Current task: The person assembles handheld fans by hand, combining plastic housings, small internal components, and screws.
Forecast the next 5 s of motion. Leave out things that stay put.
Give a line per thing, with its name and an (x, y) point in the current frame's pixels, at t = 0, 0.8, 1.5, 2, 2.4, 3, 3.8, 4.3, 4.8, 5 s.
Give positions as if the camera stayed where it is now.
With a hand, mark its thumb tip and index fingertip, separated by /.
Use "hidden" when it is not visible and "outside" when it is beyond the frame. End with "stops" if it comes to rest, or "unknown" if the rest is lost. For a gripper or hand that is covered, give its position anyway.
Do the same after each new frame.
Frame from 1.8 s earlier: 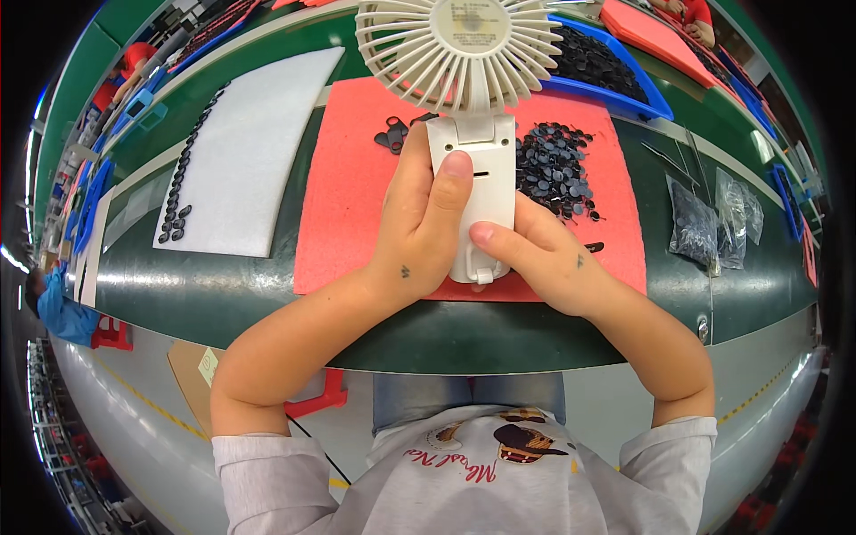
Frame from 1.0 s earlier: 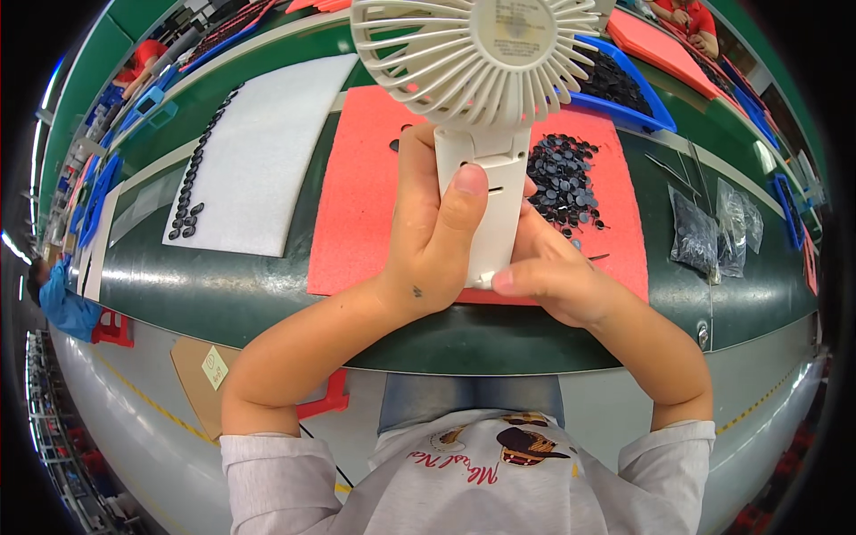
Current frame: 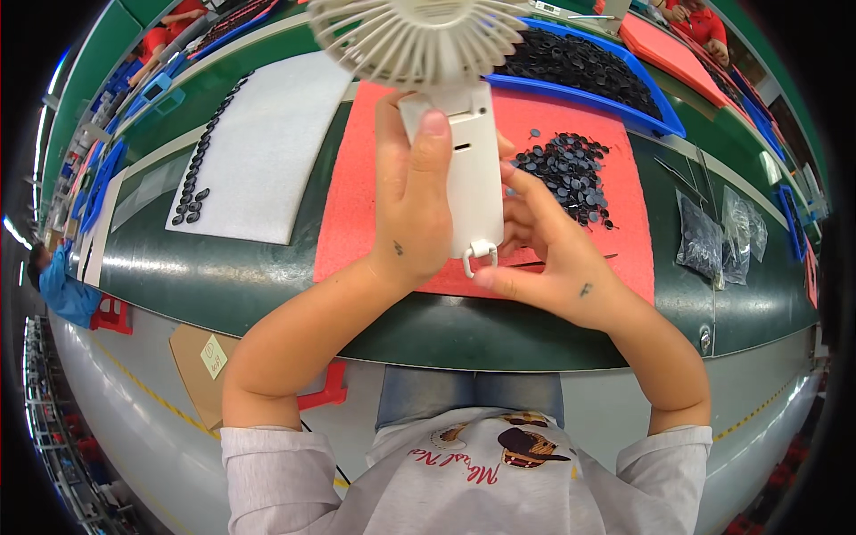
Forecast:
white handheld fan: (444, 94) (490, 121) (429, 99) (469, 76) (439, 80) outside outside outside outside outside
left hand: (431, 107)/(450, 97) (496, 210)/(506, 177) (433, 137)/(428, 100) (411, 86)/(484, 81) (403, 82)/(451, 94) outside outside outside outside (469, 1)/outside
right hand: (476, 287)/(480, 170) (479, 260)/(488, 192) (468, 267)/(474, 180) (489, 224)/(475, 181) (511, 188)/(484, 180) (480, 295)/(480, 256) (525, 265)/(522, 244) (533, 230)/(526, 211) stops

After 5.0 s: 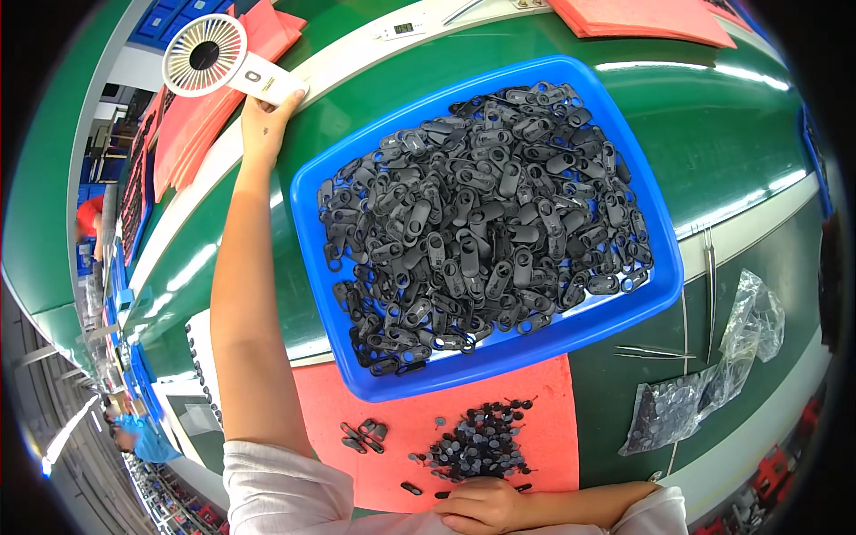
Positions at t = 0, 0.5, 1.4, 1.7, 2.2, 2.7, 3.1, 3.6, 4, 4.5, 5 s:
white handheld fan: (235, 70) (239, 68) (220, 89) (220, 89) (220, 89) hidden hidden hidden hidden hidden hidden
black tweezers with yellow tape: (520, 488) (520, 488) (520, 488) (511, 484) (496, 477) (482, 470) (489, 480) (489, 511) (467, 484) (470, 466) (474, 468)
left hand: (300, 88)/(281, 79) (299, 93)/(280, 80) (234, 173)/(208, 140) (212, 407)/(195, 372) (363, 483)/(366, 478) (361, 515)/(351, 504) (407, 474)/(403, 465) (409, 490)/(403, 483) stops
right hand: (444, 517)/(440, 509) (443, 512)/(439, 504) (440, 520)/(441, 512) (416, 499)/(426, 492) (447, 472)/(455, 473) (478, 477)/(473, 484) (490, 488)/(470, 486) (474, 519)/(462, 507) (463, 494)/(453, 492) (465, 480)/(452, 482) (466, 483)/(452, 483)

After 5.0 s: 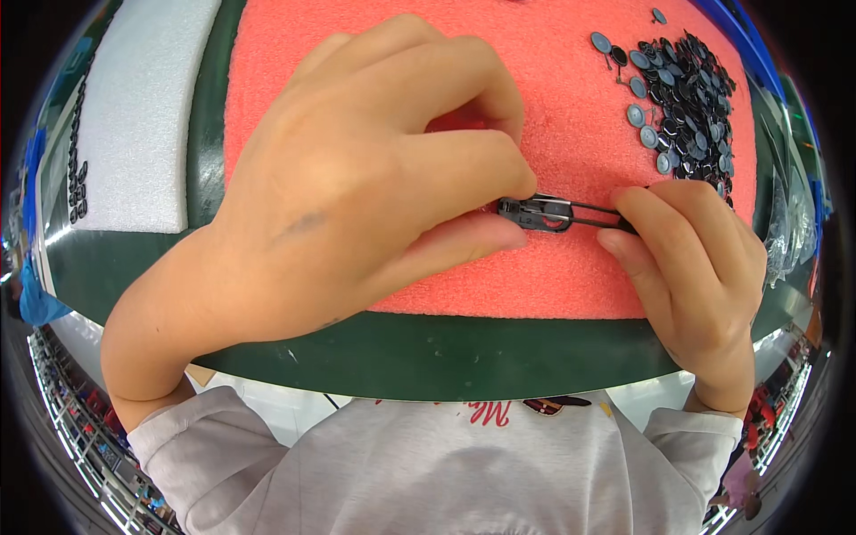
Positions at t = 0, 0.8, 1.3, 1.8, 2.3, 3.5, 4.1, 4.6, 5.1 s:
black tweezers with yellow tape: (611, 218) (628, 228) (614, 222) (616, 227) stops
black oblong plastic housing with hole: (536, 213) (543, 211) (534, 211) (539, 214) (539, 218) (554, 216) (559, 217) (572, 214) (565, 218)
small black-grey disc with stem: (556, 213) (563, 210) (552, 209) (560, 216) (557, 216) (568, 219) (574, 221) (586, 217) (580, 222)
left hand: (456, 247)/(494, 184) (490, 244)/(528, 190) (477, 246)/(518, 192) (467, 241)/(513, 188) (454, 236)/(500, 193) (454, 249)/(488, 209) (460, 248)/(497, 207) (474, 248)/(507, 202) (456, 255)/(497, 214)
right hand: (618, 236)/(629, 201) (637, 249)/(651, 209) (622, 244)/(635, 211) (622, 248)/(637, 212) (621, 248)/(634, 212) (621, 242)/(635, 211) (623, 247)/(636, 214) (628, 242)/(643, 208) (623, 250)/(636, 211)

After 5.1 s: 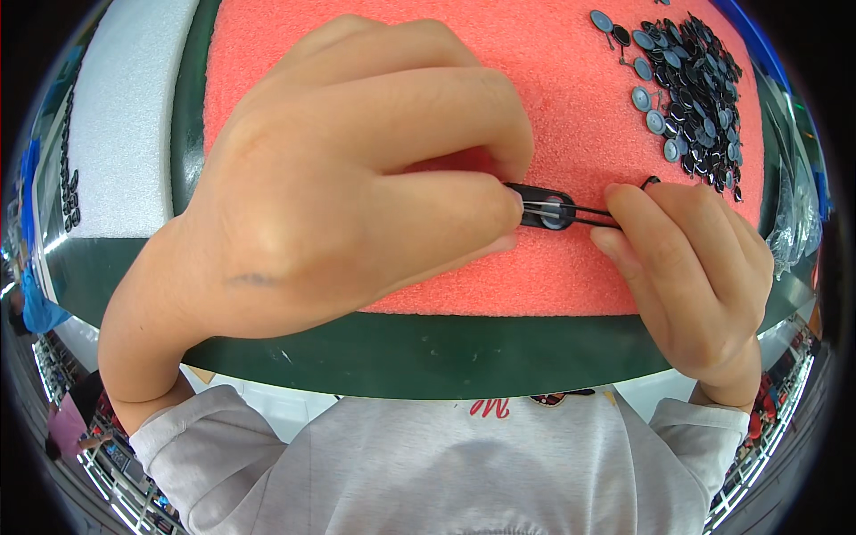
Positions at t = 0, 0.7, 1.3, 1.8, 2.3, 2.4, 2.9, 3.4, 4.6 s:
black tweezers with yellow tape: (603, 218) (606, 287) (552, 305) (585, 298) (549, 303) (540, 305) (566, 286) (575, 268) (546, 291)
black oblong plastic housing with hole: (538, 206) (513, 225) (499, 273) (486, 273) (482, 281) (486, 284) (531, 268) (513, 245) (482, 273)
small black-grey disc with stem: (555, 210) (530, 229) hidden hidden hidden hidden hidden hidden hidden
left hand: (430, 248)/(468, 203) (416, 255)/(457, 214) (410, 297)/(439, 273) (414, 304)/(442, 279) (403, 301)/(436, 252) (391, 311)/(430, 271) (396, 297)/(448, 259) (457, 271)/(486, 215) (394, 275)/(413, 236)
right hand: (613, 240)/(624, 197) (586, 318)/(622, 260) (518, 312)/(504, 281) (533, 323)/(498, 291) (553, 319)/(494, 290) (547, 323)/(486, 292) (585, 350)/(518, 278) (587, 312)/(528, 255) (557, 325)/(489, 279)

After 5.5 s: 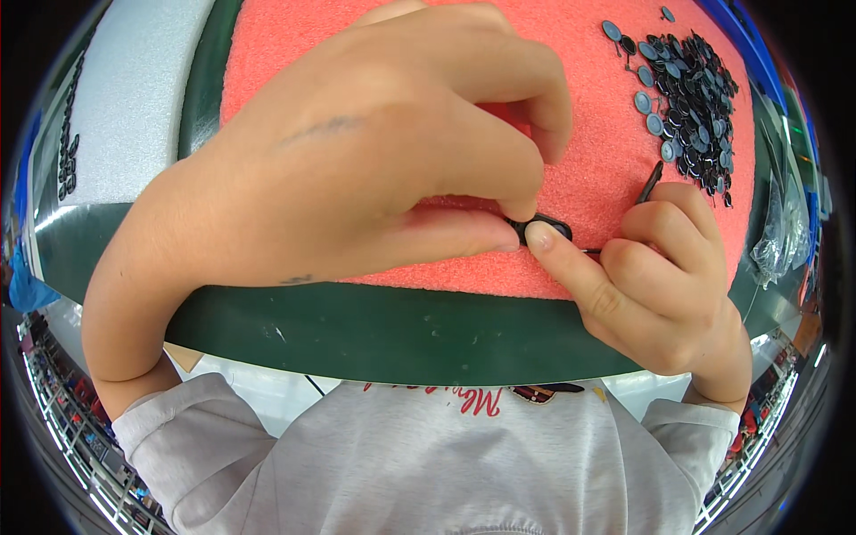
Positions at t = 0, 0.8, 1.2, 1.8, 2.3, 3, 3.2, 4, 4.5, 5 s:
black tweezers with yellow tape: (595, 251) (586, 258) (583, 261) (607, 270) (593, 259) (630, 246) (618, 242) (649, 265) (622, 306) (642, 280)
black oblong plastic housing with hole: (538, 227) (538, 236) (534, 240) (526, 239) (541, 225) (513, 159) (498, 141) (498, 141) hidden hidden
small black-grey disc with stem: hidden hidden hidden hidden hidden (521, 206) (521, 206) (520, 219) (520, 227) (542, 160)
left hand: (418, 232)/(456, 179) (443, 272)/(502, 229) (437, 267)/(484, 235) (439, 258)/(487, 217) (463, 236)/(512, 195) (428, 140)/(481, 112) (438, 181)/(521, 177) (481, 224)/(522, 209) (463, 222)/(502, 204) (514, 193)/(557, 129)
right hand: (600, 290)/(549, 231) (590, 310)/(542, 241) (579, 296)/(543, 250) (570, 292)/(554, 239) (564, 256)/(569, 216) (590, 268)/(621, 218) (608, 272)/(631, 234) (618, 280)/(648, 257) (614, 330)/(630, 298) (664, 259)/(616, 258)

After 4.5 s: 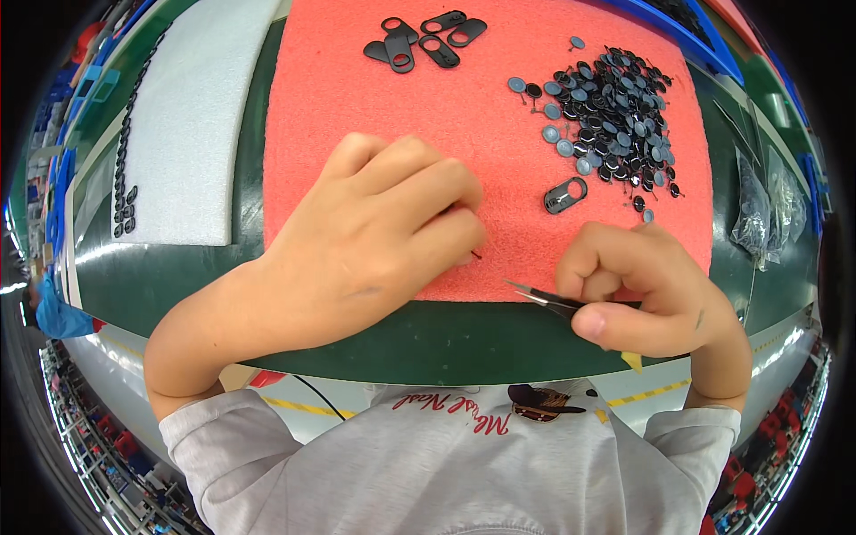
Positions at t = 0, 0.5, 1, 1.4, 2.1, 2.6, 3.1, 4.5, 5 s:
black tweezers with yellow tape: (570, 306) (566, 273) (567, 261) (574, 265) (562, 265) (583, 263) (588, 278) (563, 284) (567, 288)
small black-grey disc with stem: (475, 254) (470, 198) (468, 192) (472, 197) (479, 206) (485, 211) (492, 227) hidden hidden
left hand: (434, 256)/(453, 237) (452, 225)/(476, 173) (448, 220)/(461, 188) (440, 209)/(460, 190) (464, 237)/(458, 166) (470, 228)/(490, 210) (467, 205)/(476, 236) (476, 265)/(489, 239) (472, 269)/(489, 243)
right hand: (563, 327)/(579, 299) (568, 248)/(550, 263) (563, 222)/(552, 254) (569, 207)/(539, 266) (586, 248)/(541, 257) (579, 194)/(543, 273) (584, 212)/(520, 270) (572, 235)/(525, 330) (571, 246)/(526, 314)

